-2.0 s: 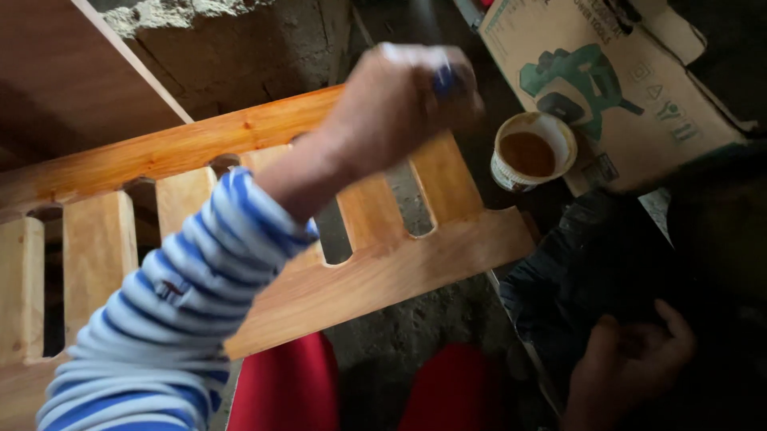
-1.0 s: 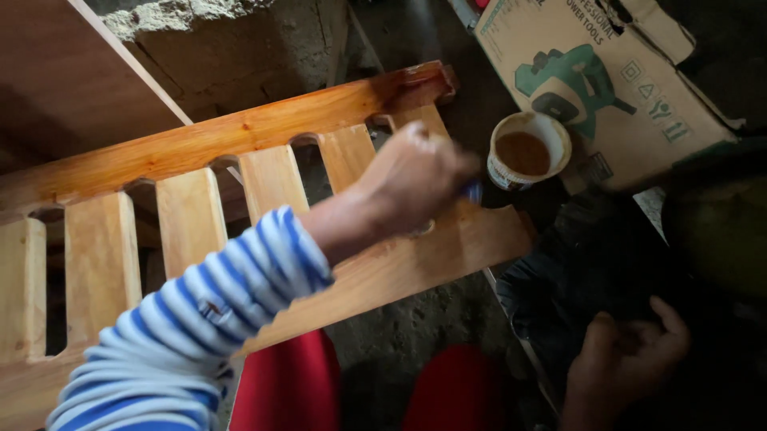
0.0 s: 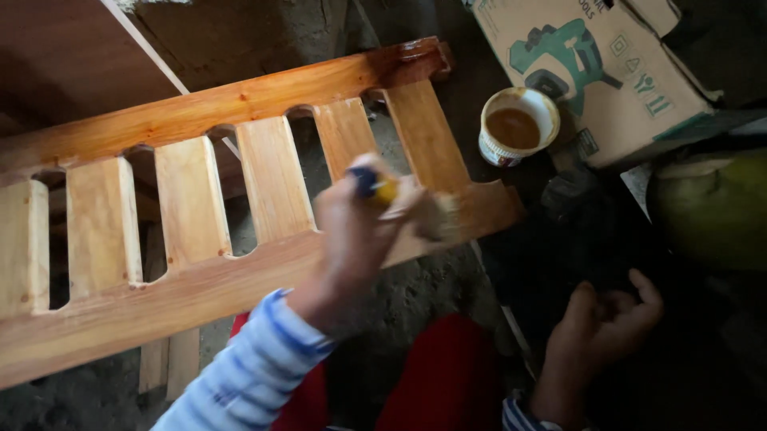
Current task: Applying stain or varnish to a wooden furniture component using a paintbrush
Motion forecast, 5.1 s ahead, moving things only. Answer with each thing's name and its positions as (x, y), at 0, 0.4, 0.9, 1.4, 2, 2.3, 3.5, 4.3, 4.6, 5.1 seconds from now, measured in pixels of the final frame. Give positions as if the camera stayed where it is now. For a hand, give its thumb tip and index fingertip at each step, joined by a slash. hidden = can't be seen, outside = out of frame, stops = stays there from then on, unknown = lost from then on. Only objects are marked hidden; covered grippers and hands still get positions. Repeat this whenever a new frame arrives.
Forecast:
paintbrush with yellow and blue handle: (398, 199) (426, 199) (330, 237) (458, 204) (438, 223) (430, 217) (390, 205) (418, 207) (474, 197) (301, 252)
crumpled black cloth: (563, 251) (563, 251) (635, 310) (749, 378) (748, 380) (748, 380) (748, 380) (748, 380) (748, 380) hidden
left hand: (416, 182)/(392, 194) (457, 185)/(424, 190) (332, 216)/(319, 236) (461, 183)/(442, 198) (452, 208)/(428, 220) (444, 203)/(417, 220) (423, 190)/(399, 193) (425, 188)/(415, 198) (482, 179)/(467, 189) (296, 233)/(287, 240)
right hand: (587, 294)/(635, 277) (512, 276)/(556, 257) (630, 355)/(645, 349) (707, 408)/(744, 395) (635, 296)/(627, 290) (639, 300)/(632, 290) (544, 238)/(525, 213) (545, 243)/(538, 212) (539, 246)/(538, 213) (538, 243)/(521, 213)

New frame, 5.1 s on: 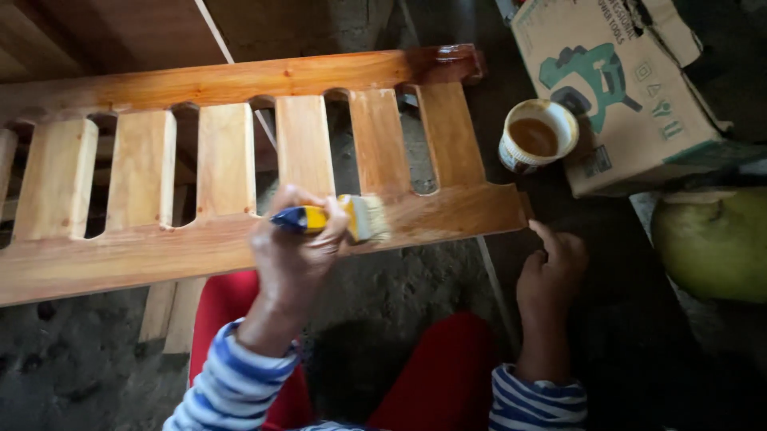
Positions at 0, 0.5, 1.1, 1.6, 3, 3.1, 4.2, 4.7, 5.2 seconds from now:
paintbrush with yellow and blue handle: (330, 219) (379, 223) (436, 186) (305, 206) (317, 209) (357, 197) (519, 185) (473, 171) (437, 175)
left hand: (328, 201)/(320, 205) (397, 215)/(377, 213) (419, 180)/(408, 182) (320, 190)/(295, 188) (342, 196)/(315, 213) (374, 187)/(353, 204) (493, 193)/(502, 173) (503, 166)/(491, 143) (447, 168)/(438, 162)

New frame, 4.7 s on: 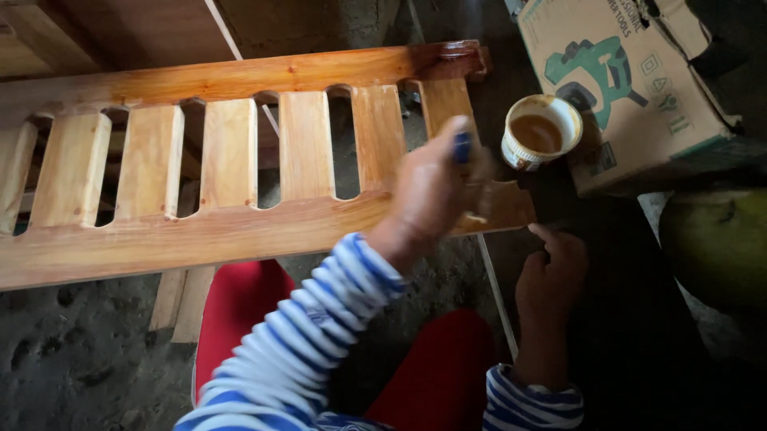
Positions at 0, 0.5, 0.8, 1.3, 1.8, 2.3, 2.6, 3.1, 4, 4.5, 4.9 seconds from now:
paintbrush with yellow and blue handle: (469, 165) (429, 168) (480, 174) (267, 199) (439, 184) (245, 203) (377, 224) (274, 221) (272, 203) (332, 187) (253, 187)
left hand: (499, 160)/(486, 138) (440, 162)/(429, 156) (501, 162)/(485, 165) (280, 196)/(262, 188) (446, 190)/(433, 166) (257, 207)/(238, 195) (355, 218)/(378, 207) (296, 210)/(274, 222) (288, 182)/(263, 184) (333, 207)/(328, 163) (270, 170)/(247, 173)
right hand: (543, 255)/(531, 227) (544, 256)/(544, 219) (546, 264)/(552, 221) stops

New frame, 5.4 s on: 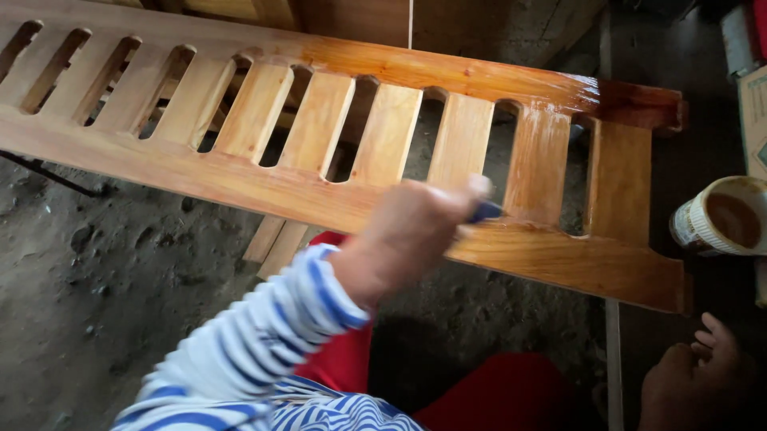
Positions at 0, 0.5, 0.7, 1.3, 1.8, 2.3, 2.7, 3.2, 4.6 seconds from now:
paintbrush with yellow and blue handle: (479, 212) (374, 199) (351, 167) (535, 115) (642, 84) (681, 116) (703, 86) (623, 65) (683, 49)
left hand: (462, 229)/(477, 180) (391, 199)/(364, 188) (370, 165)/(356, 158) (553, 131)/(544, 121) (649, 87)/(630, 91) (678, 120)/(665, 115) (698, 123)/(683, 91) (639, 52)/(617, 61) (698, 38)/(679, 36)

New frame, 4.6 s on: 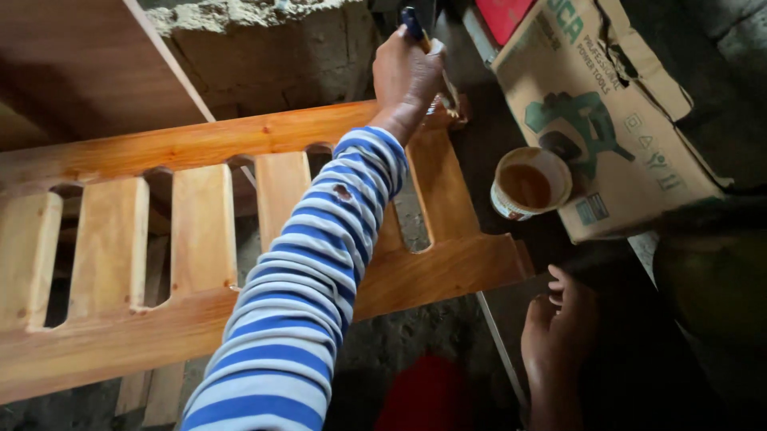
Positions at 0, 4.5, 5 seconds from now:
paintbrush with yellow and blue handle: (431, 57) (20, 127) (192, 93)
left hand: (436, 47)/(425, 48) (21, 115)/(17, 109) (173, 105)/(177, 109)

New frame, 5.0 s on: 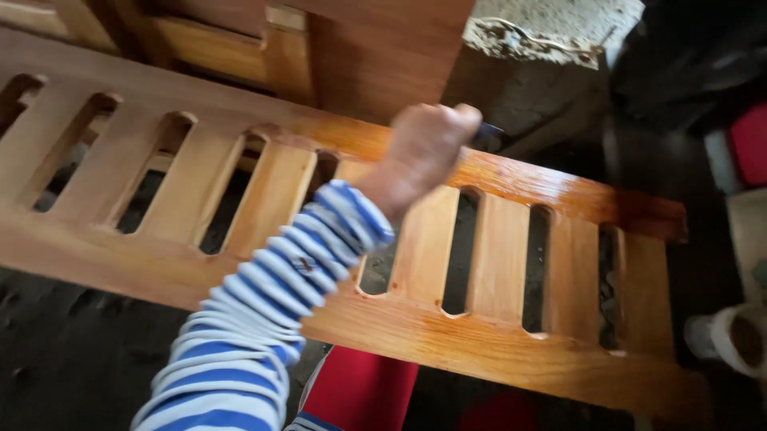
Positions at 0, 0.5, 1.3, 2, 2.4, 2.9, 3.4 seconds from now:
paintbrush with yellow and blue handle: (482, 131) (652, 168) (556, 149) (659, 184) (544, 156) (664, 162) (658, 186)
left hand: (460, 133)/(458, 136) (673, 163)/(644, 168) (569, 142)/(554, 150) (678, 179)/(644, 183) (559, 147)/(544, 153) (686, 154)/(655, 152) (672, 175)/(641, 176)

